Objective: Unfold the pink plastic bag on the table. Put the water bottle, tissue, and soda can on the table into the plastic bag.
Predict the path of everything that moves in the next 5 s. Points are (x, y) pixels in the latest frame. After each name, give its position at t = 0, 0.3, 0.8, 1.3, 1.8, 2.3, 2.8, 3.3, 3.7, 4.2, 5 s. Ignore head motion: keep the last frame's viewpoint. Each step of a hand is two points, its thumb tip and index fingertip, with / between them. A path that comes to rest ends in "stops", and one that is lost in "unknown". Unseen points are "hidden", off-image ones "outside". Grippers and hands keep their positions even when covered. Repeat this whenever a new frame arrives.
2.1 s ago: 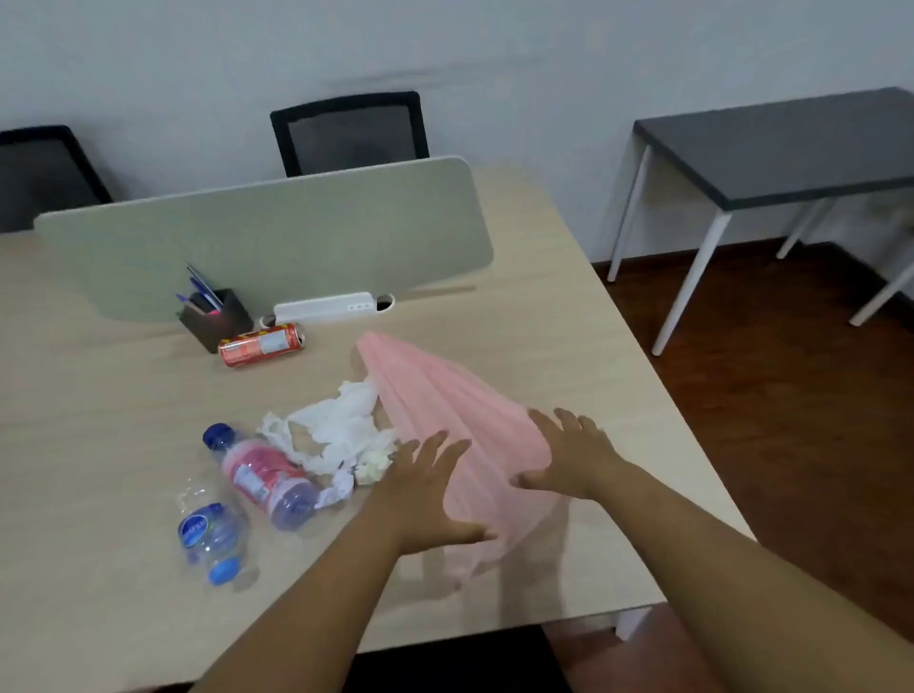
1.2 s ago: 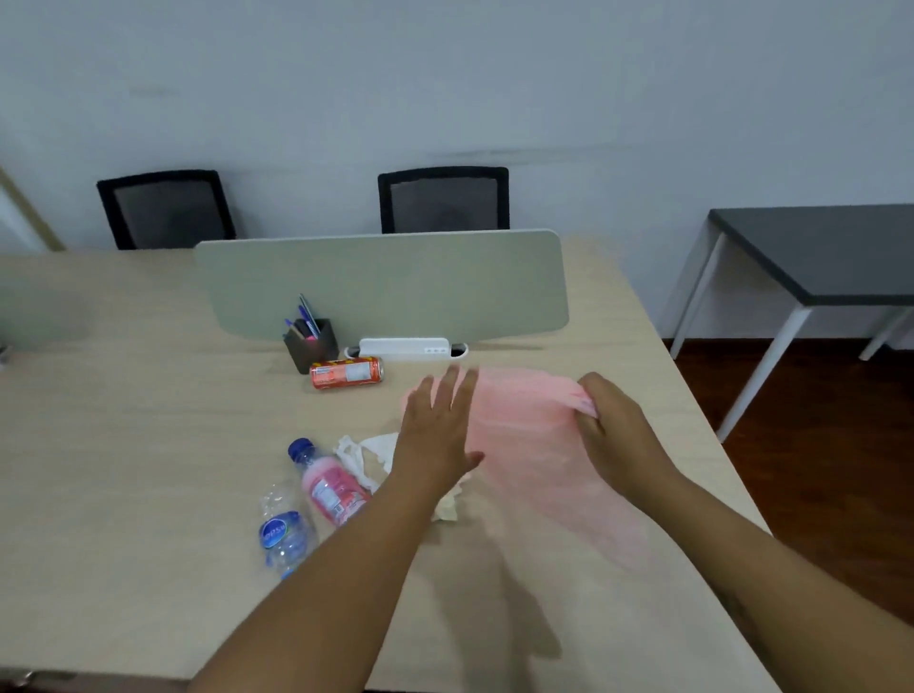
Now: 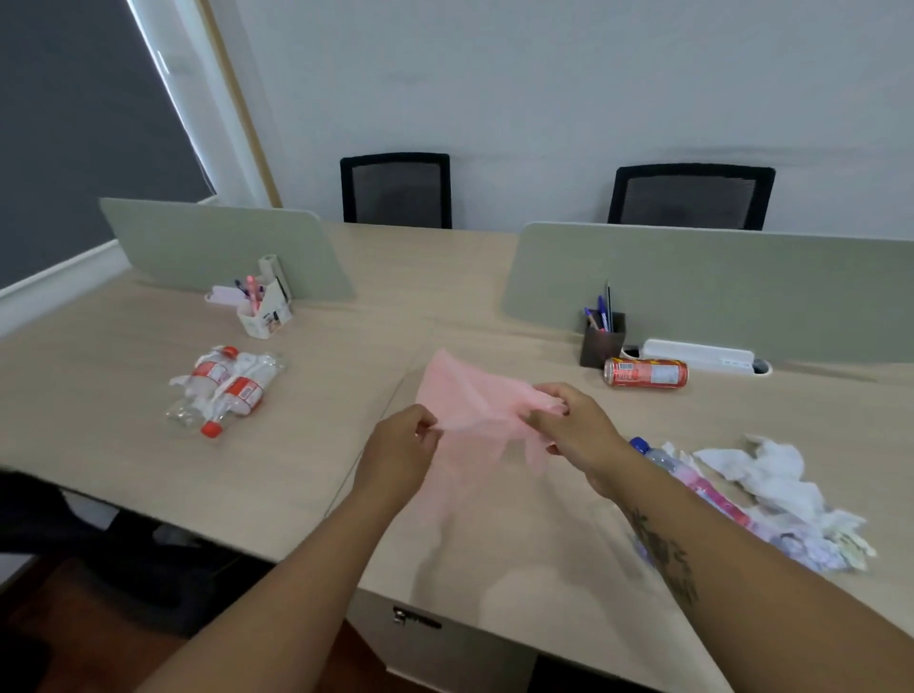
pink plastic bag: (476, 421) (474, 433) (470, 432) (434, 428) (421, 408) (446, 397) (476, 399) (517, 419) (529, 414) (506, 434) (547, 430)
small clear bottle with blue label: (676, 543) (676, 543) (676, 543) (676, 543) (676, 543) (676, 543) (676, 543) (644, 522) (557, 489) (504, 397) (504, 397)
bottle with pink label and blue cap: (700, 489) (700, 489) (700, 489) (700, 489) (700, 489) (700, 489) (700, 489) (700, 489) (700, 489) (700, 489) (701, 516)
left hand: (437, 431)/(435, 435) (420, 383)/(424, 392) (397, 355)/(409, 349) (408, 329)/(413, 327) (414, 306)/(425, 305) (427, 294)/(435, 295) (438, 285)/(437, 285) (495, 347)/(486, 344) (507, 352)/(497, 358) (473, 361)/(464, 372) (523, 384)/(510, 392)
right hand: (523, 408)/(528, 391) (531, 425)/(541, 375) (548, 413)/(560, 385) (466, 375)/(487, 344) (459, 351)/(484, 319) (503, 343)/(505, 338) (565, 383)/(567, 380) (638, 555)/(672, 508) (544, 503)/(559, 473) (541, 446)/(542, 444) (707, 574)/(733, 596)

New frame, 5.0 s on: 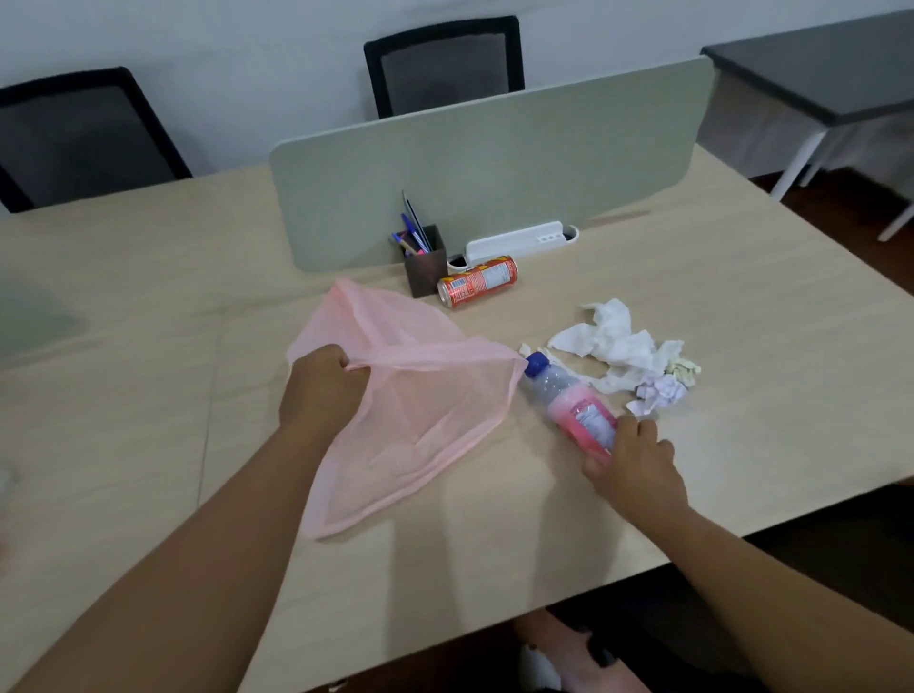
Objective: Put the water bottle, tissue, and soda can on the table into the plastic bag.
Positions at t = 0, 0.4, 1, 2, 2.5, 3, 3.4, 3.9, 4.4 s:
pink plastic bag: (407, 400) (387, 381) (362, 385) (417, 350) (382, 360) (394, 364) (370, 367) (392, 359) (400, 362)
bottle with pink label and blue cap: (577, 409) (464, 452) (390, 410) stops
bunch of white tissue and crumpled paper: (640, 360) (640, 360) (640, 360) (610, 376) (437, 397) (415, 374) (398, 394) stops
white tissue: (574, 342) (574, 342) (574, 342) (574, 342) (574, 342) (574, 342) (574, 342) (562, 362) (500, 357)
left hand: (356, 364)/(345, 382) (333, 350)/(318, 363) (306, 377)/(297, 394) (409, 348)/(405, 368) (343, 316)/(339, 335) (323, 324)/(324, 340) (323, 325)/(321, 342) (347, 308)/(349, 323) (338, 311)/(334, 336)
right hand: (599, 459)/(622, 463) (474, 493)/(494, 483) (453, 428)/(476, 408) (630, 402)/(637, 400) (456, 403)/(464, 393) (420, 403)/(435, 353) (435, 472)/(434, 463) (474, 376)/(491, 360) (495, 381)/(496, 379)

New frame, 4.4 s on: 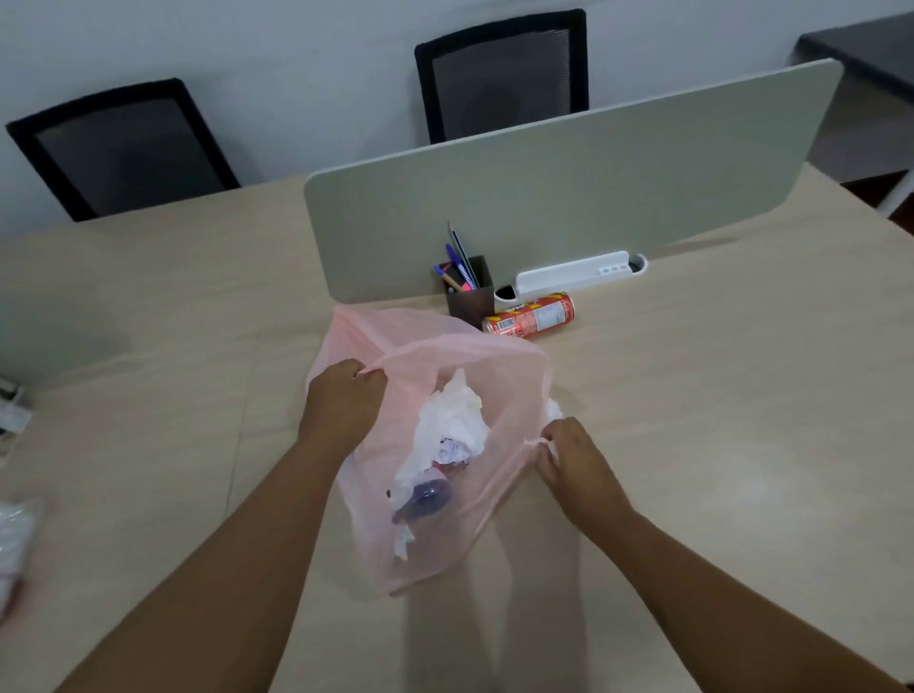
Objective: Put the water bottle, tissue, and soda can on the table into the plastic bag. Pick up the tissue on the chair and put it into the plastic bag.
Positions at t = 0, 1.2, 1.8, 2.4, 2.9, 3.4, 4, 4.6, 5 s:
pink plastic bag: (436, 429) (420, 416) (389, 435) (334, 393) (303, 331) (470, 468) (500, 489) (484, 489) (513, 500)
small clear bottle with blue label: (366, 459) (366, 459) (366, 459) (296, 432) hidden hidden (417, 477) stops
bottle with pink label and blue cap: (426, 492) (426, 492) (426, 492) (370, 471) (365, 440) (472, 509) (485, 505) (496, 502) (496, 502)
bunch of white tissue and crumpled paper: (443, 432) (443, 432) (443, 432) (368, 416) (350, 404) (417, 456) (426, 515) stops
white tissue: (551, 420) (456, 413) hidden hidden (315, 401) (454, 492) hidden hidden hidden
red soda can: (530, 316) (538, 348) (429, 400) (351, 408) (261, 391) (379, 450) hidden hidden hidden
left hand: (370, 369)/(364, 396) (365, 358)/(357, 382) (315, 346)/(305, 369) (164, 294)/(184, 321) (54, 190)/(71, 219) (266, 353)/(267, 378) (576, 605)/(550, 563) (549, 617)/(560, 585) (574, 631)/(587, 607)
right hand: (544, 451)/(545, 448) (549, 368)/(563, 341) (423, 413)/(464, 379) (519, 315)/(515, 312) (545, 224)/(538, 243) (685, 385)/(649, 356) outside outside outside

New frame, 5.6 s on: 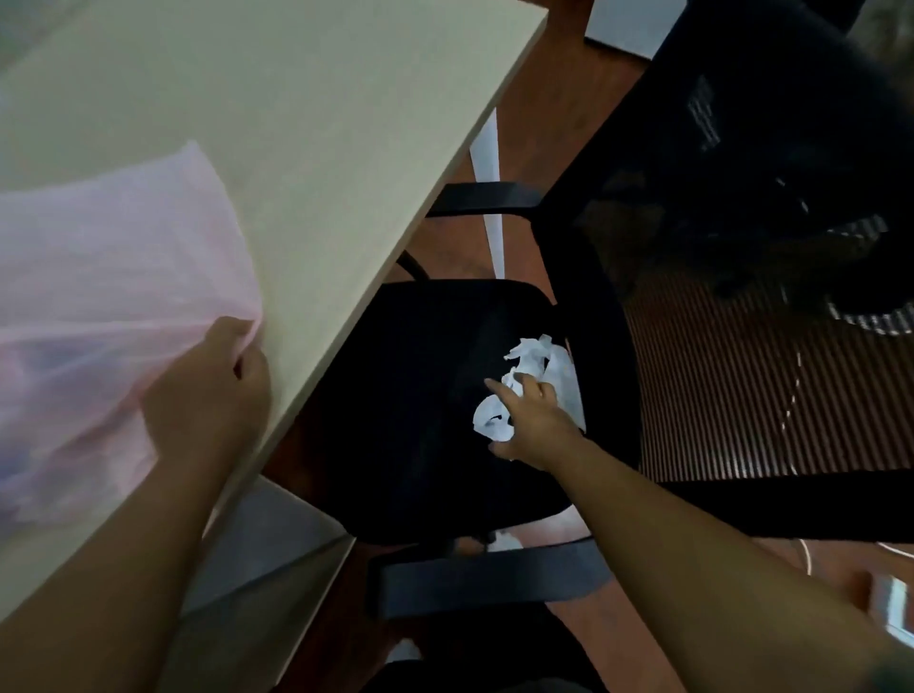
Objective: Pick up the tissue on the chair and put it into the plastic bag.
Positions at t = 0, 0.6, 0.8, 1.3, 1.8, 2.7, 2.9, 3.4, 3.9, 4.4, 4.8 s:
pink plastic bag: (107, 314) (200, 237) (209, 233) (205, 235) (217, 231) (202, 227) (149, 260) outside outside outside outside
torn white tissue: (531, 383) (522, 403) (521, 403) (517, 405) (541, 393) (476, 427) (481, 410) (474, 273) outside outside outside
left hand: (247, 346)/(249, 326) (278, 280)/(270, 274) (280, 275)/(270, 271) (275, 275)/(265, 279) (274, 270)/(270, 284) (269, 284)/(267, 280) (267, 285)/(271, 275) (70, 137)/(78, 170) unknown
right hand: (490, 447)/(490, 376) (523, 395)/(529, 367) (521, 389)/(521, 388) (484, 455)/(478, 415) (509, 420)/(522, 366) (483, 432)/(484, 421) (489, 412)/(486, 399) (478, 261)/(473, 247) outside outside outside

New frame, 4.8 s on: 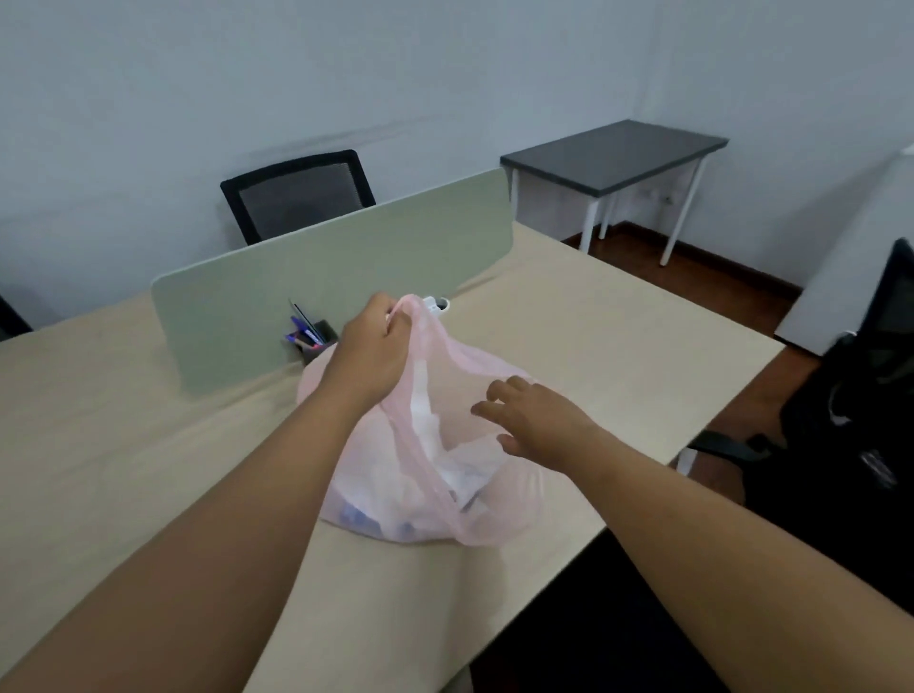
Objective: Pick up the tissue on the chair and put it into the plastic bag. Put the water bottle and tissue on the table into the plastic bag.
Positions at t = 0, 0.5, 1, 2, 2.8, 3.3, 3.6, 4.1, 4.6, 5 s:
pink plastic bag: (428, 446) (485, 485) (530, 502) (503, 509) (390, 496) (148, 550) (106, 584) (83, 594) (94, 552) (133, 541)
black mesh office chair: (743, 572) outside outside (752, 600) (689, 558) hidden hidden hidden hidden hidden
torn white tissue: (454, 460) (454, 460) (454, 460) (454, 460) (408, 485) (246, 574) (209, 590) (150, 615) stops
clear bottle with red label and cap: hidden hidden hidden hidden outside outside outside outside (194, 517) (186, 512)
left hand: (401, 306)/(395, 329) (494, 412)/(481, 419) (508, 460)/(496, 461) (420, 507)/(405, 504) (234, 438)/(223, 442) outside outside outside (17, 573)/(5, 540) outside
right hand: (506, 434)/(484, 409) outside outside (695, 584)/(742, 623) (483, 458)/(490, 393) (171, 495)/(162, 500) (11, 598)/(8, 602) (25, 541)/(40, 541) (114, 450)/(130, 459) (67, 516)/(78, 518)

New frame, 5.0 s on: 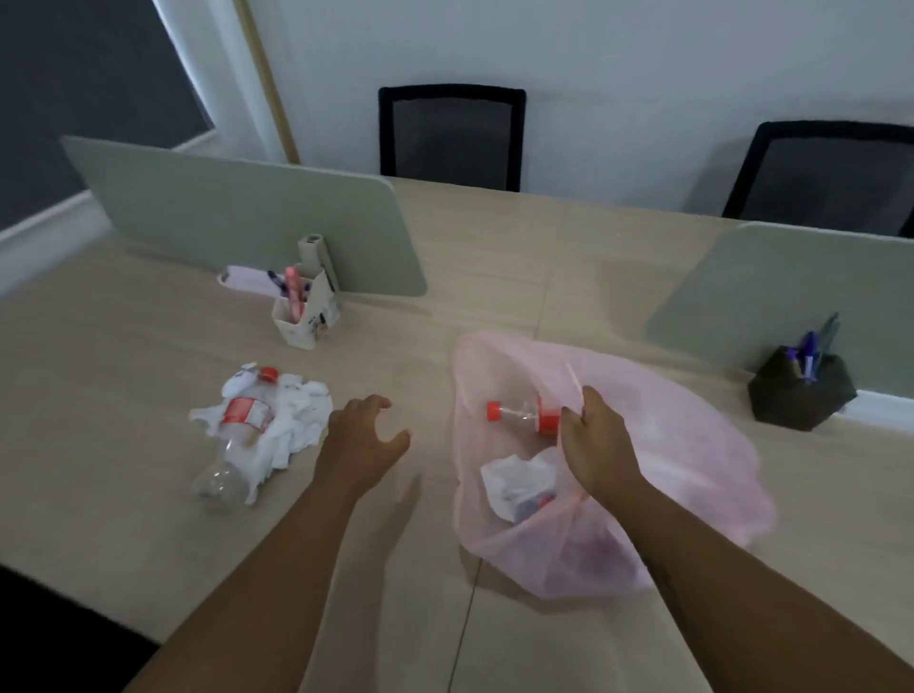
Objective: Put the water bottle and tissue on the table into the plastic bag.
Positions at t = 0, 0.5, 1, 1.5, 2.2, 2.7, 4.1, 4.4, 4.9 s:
pink plastic bag: (593, 464) (510, 440) (506, 433) (527, 454) (502, 426) (480, 419) (501, 428) (492, 421) (509, 432)
clear bottle with red label and cap: (240, 429) (236, 423) (338, 400) (485, 408) hidden hidden (419, 399) (419, 399) hidden
crumpled white tissue: (288, 421) (288, 421) (288, 421) (288, 421) (288, 421) (288, 425) (434, 447) stops
small crumpled paper ball: (240, 380) (240, 380) (240, 380) (240, 380) (240, 380) (240, 380) (240, 380) (250, 386) (460, 379)
left hand: (411, 432)/(391, 408) (249, 479)/(199, 451) (287, 418)/(287, 404) (466, 411)/(469, 391) (290, 454)/(250, 386) (280, 438)/(269, 420) (303, 396)/(294, 349) (254, 393)/(257, 389) (470, 396)/(485, 370)
right hand: (566, 404)/(563, 406) (416, 403)/(421, 407) (515, 353)/(516, 362) (596, 398)/(591, 406) (400, 390)/(405, 386) (412, 394)/(413, 390) (439, 376)/(442, 383) (441, 376)/(445, 383) (578, 381)/(582, 393)

